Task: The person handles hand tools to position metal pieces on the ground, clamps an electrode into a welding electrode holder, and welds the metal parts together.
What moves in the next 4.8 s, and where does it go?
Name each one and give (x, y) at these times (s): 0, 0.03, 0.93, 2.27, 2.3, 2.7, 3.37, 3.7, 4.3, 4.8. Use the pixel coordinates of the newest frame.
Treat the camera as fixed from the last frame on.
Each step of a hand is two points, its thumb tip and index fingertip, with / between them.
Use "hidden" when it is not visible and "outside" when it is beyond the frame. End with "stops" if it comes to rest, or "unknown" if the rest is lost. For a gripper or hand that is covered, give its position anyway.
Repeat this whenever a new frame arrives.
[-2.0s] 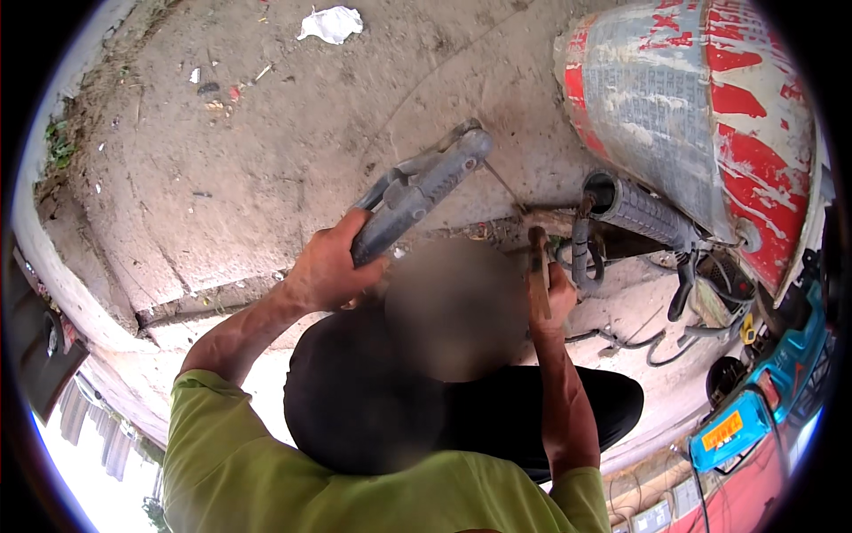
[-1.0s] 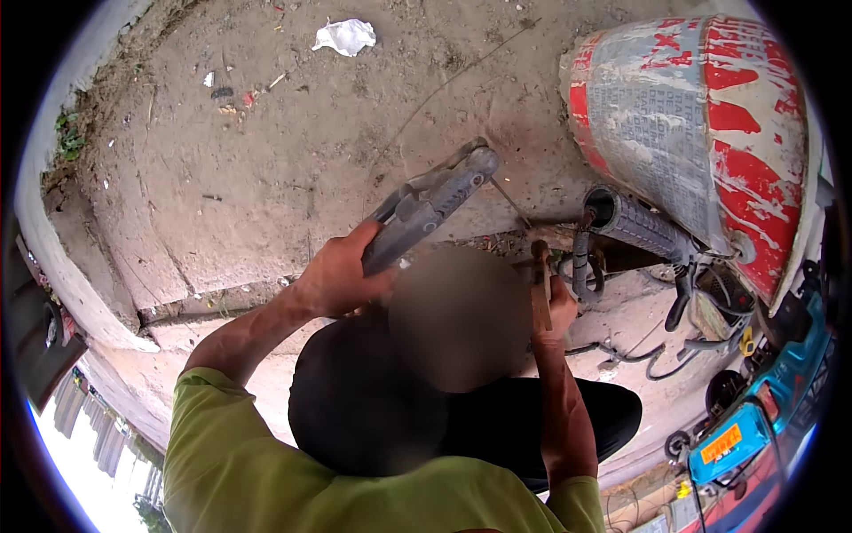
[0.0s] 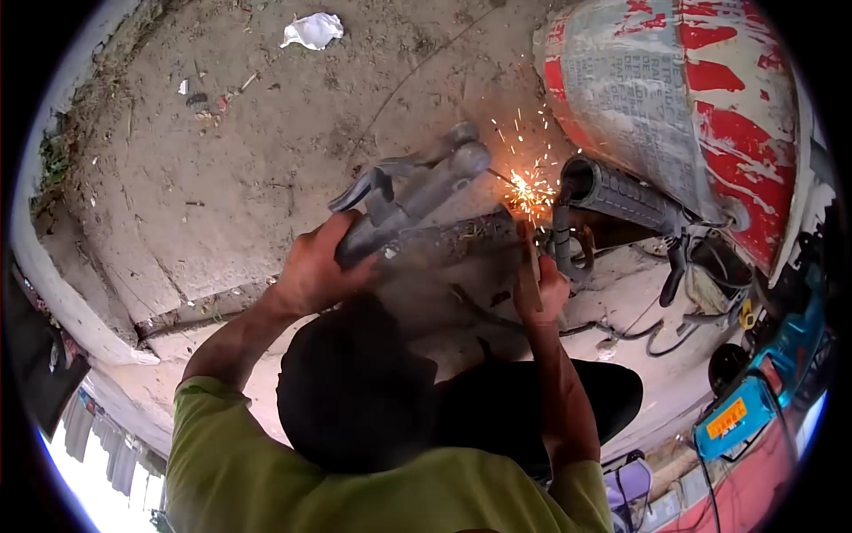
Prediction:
gray welding electrode holder with rod: (410, 208) (409, 205) (416, 216) (390, 200) (393, 199) (401, 205) (410, 209) (411, 209) (411, 205) (402, 207)

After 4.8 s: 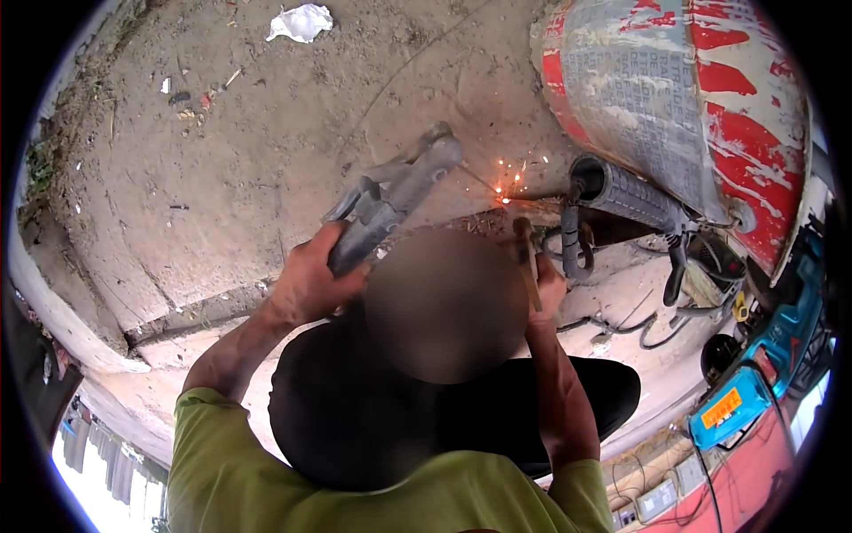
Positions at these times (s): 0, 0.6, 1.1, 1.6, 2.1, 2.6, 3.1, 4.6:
gray welding electrode holder with rod: (391, 207) (395, 206) (384, 215) (372, 195) (392, 205) (386, 212) (376, 197) (404, 199)
left hand: (363, 267)/(347, 232) (363, 267)/(350, 230) (363, 268)/(353, 230) (357, 260)/(336, 218) (363, 269)/(344, 227) (366, 270)/(354, 232) (360, 265)/(339, 225) (372, 272)/(359, 225)
right hand: (522, 260)/(530, 266) (518, 259)/(529, 267) (519, 258)/(525, 262) (521, 259)/(524, 239) (519, 260)/(529, 267) stops

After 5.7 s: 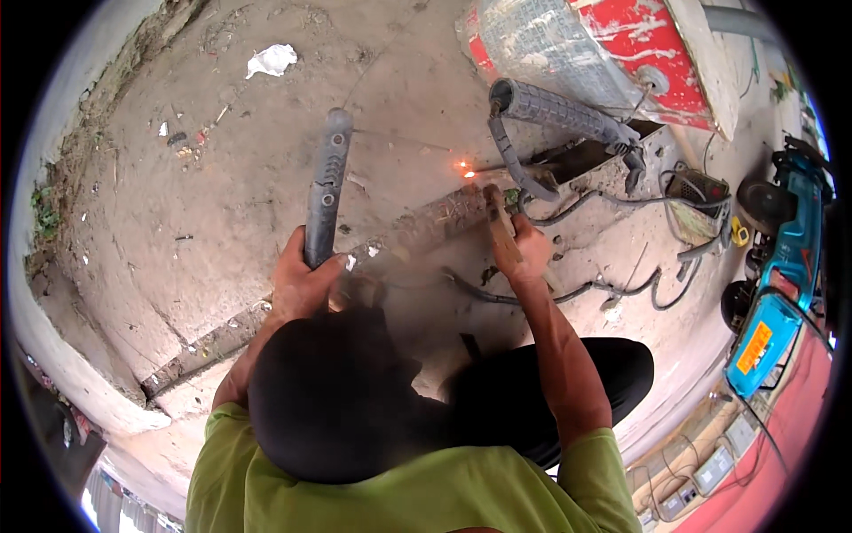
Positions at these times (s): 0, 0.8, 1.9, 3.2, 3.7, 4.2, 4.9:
gray welding electrode holder with rod: (326, 191) (290, 215) (309, 215) (314, 207) stops
rusty claw hammer: (501, 223) (509, 225) (647, 245) (545, 221) (523, 207) (634, 281) (719, 262)
black ground clamp cable: (522, 177) (523, 171) (621, 165) (511, 166) (492, 147) (607, 150) (661, 109)
left hand: (335, 256)/(322, 244) (316, 253)/(306, 245) (332, 259)/(319, 254) (328, 250)/(314, 245) stops
right hand: (495, 224)/(510, 231) (508, 234)/(517, 227) (637, 240)/(640, 225) (533, 228)/(541, 218) (504, 225)/(498, 198) (629, 293)/(636, 278) (705, 262)/(705, 248)

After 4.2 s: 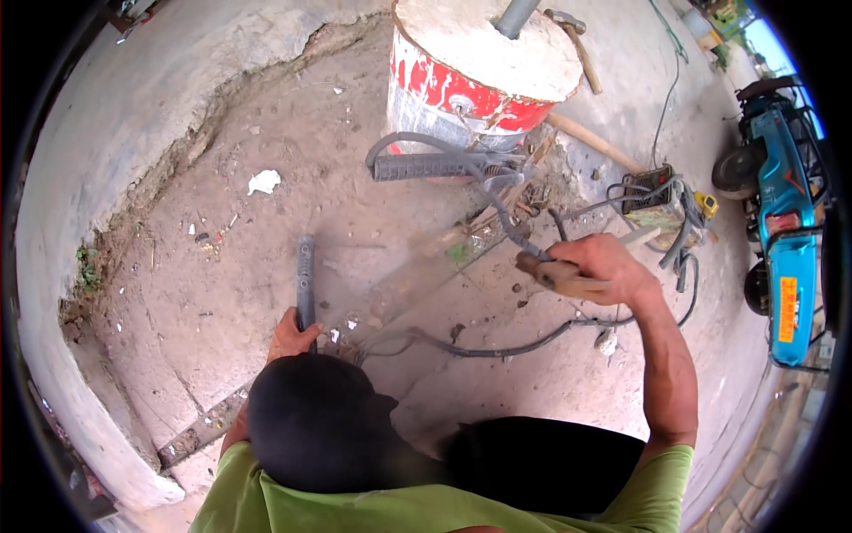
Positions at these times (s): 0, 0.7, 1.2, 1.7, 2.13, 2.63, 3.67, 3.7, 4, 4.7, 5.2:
rusty claw hammer: (562, 276) (631, 210) (581, 212) (484, 275) (480, 272) stops
black ground clamp cable: (479, 175) (507, 120) (475, 148) stops
right hand: (560, 288)/(565, 273) (614, 217)/(610, 207) (570, 221)/(579, 206) (475, 279)/(487, 281) (471, 272)/(482, 275) stops

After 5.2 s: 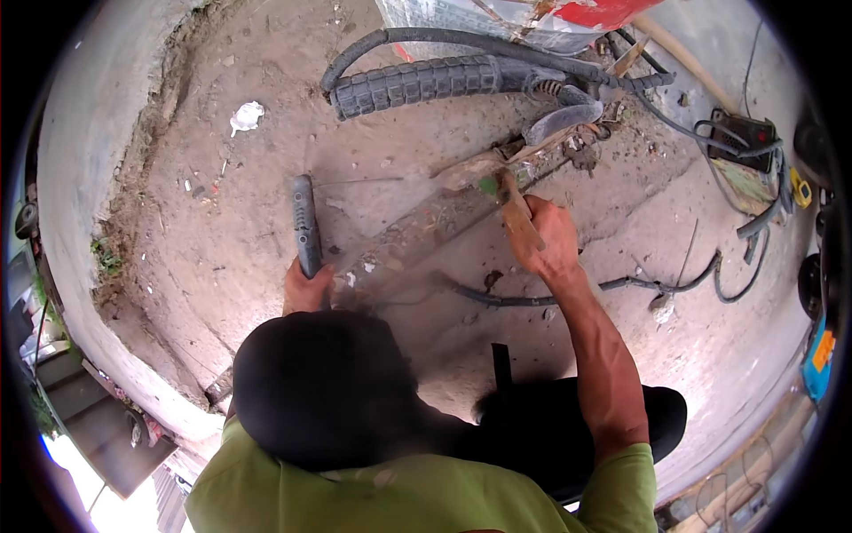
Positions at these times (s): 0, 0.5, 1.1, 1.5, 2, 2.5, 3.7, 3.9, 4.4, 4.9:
gray welding electrode holder with rod: (306, 231) (293, 222) (365, 189) (381, 189) (387, 190) (399, 224) (387, 201) stops
left hand: (330, 266)/(325, 267) (327, 272)/(315, 262) (367, 243)/(344, 223) (381, 242)/(357, 217) (385, 242)/(363, 212) (392, 255)/(373, 225) (390, 255)/(373, 243) (390, 256)/(372, 244) (394, 254)/(376, 242) (395, 255)/(373, 227)

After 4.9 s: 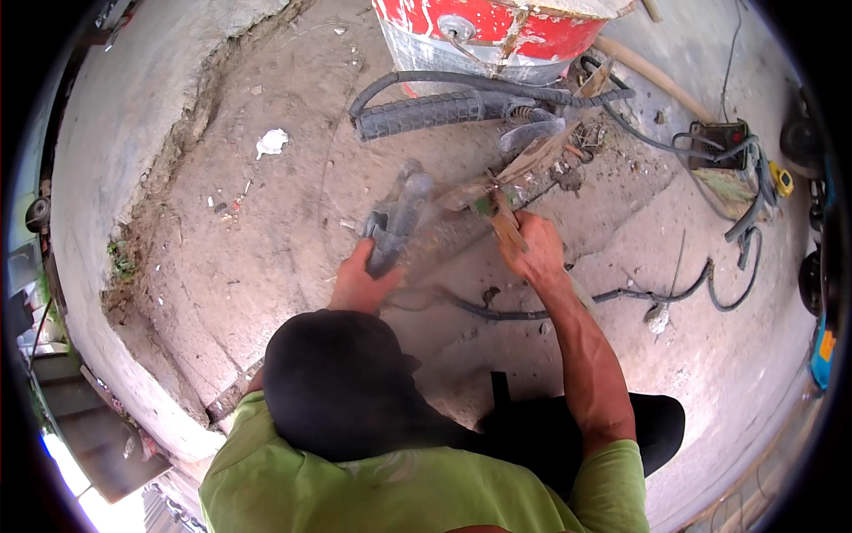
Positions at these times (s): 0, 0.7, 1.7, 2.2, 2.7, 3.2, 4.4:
rusty claw hammer: (507, 225) (521, 243) (509, 226) stops

